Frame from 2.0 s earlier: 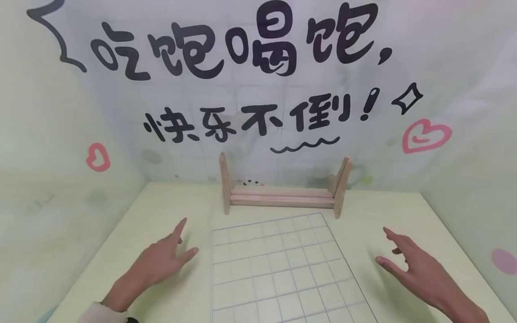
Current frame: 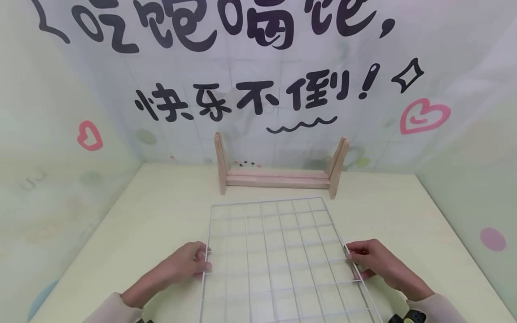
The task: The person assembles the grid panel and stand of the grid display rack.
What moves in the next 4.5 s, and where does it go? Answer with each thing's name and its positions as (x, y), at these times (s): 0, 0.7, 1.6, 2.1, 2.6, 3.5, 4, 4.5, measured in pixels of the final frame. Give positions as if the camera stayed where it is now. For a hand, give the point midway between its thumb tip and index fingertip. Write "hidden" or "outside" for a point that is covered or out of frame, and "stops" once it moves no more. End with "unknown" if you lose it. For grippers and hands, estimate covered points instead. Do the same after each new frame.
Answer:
white wire grid panel: (277, 261) (276, 250) (271, 217) (277, 204) (284, 198) (298, 185) (314, 183) (323, 178)
left hand: (205, 259) (203, 235) (197, 195) (194, 188) (204, 183) (217, 171) (226, 168) (232, 166)
right hand: (336, 251) (340, 242) (342, 218) (350, 207) (356, 202) (347, 191) (296, 190) (298, 180)

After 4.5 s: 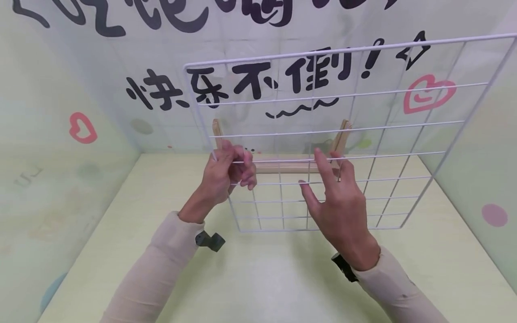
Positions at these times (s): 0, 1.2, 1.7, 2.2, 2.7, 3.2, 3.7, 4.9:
white wire grid panel: (327, 165) (328, 152) (328, 138) (330, 132) (330, 122) (326, 113) (324, 104) (324, 89)
wooden stand: (279, 165) (279, 165) (279, 165) (279, 165) (280, 166) (280, 169) (285, 178) (295, 201)
left hand: (231, 155) (186, 125) (210, 154) (216, 154) (219, 152) (220, 161) (222, 168) (228, 182)
right hand: (301, 168) (308, 151) (309, 140) (312, 133) (316, 128) (312, 121) (308, 113) (311, 95)

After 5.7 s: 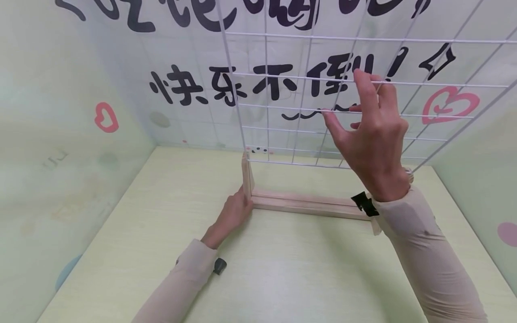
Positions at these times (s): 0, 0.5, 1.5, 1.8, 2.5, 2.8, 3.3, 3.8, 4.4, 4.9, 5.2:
white wire grid panel: (347, 89) (344, 90) (344, 100) (344, 103) (341, 110) (340, 110) (340, 110) (332, 116) (338, 124) (342, 128) (342, 131)
left hand: (242, 189) (242, 192) (243, 194) (243, 195) (243, 195) (243, 194) (243, 193) (243, 193) (243, 193) (239, 149) (247, 102)
right hand: (333, 92) (327, 88) (326, 98) (326, 101) (324, 108) (323, 109) (323, 110) (318, 116) (319, 122) (321, 126) (320, 129)

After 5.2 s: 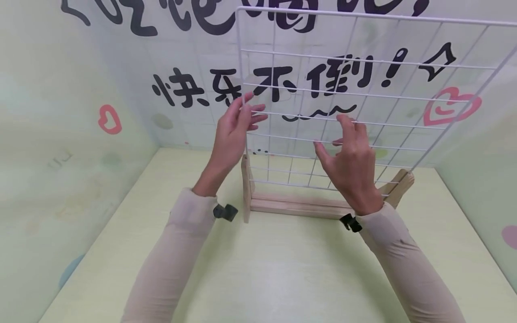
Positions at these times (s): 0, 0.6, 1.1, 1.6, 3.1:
white wire grid panel: (340, 132) (338, 135) (339, 140) (333, 140) (326, 157)
left hand: (245, 103) (248, 111) (248, 113) (247, 116) (247, 136)
right hand: (319, 129) (320, 136) (440, 107) (440, 117) (422, 138)

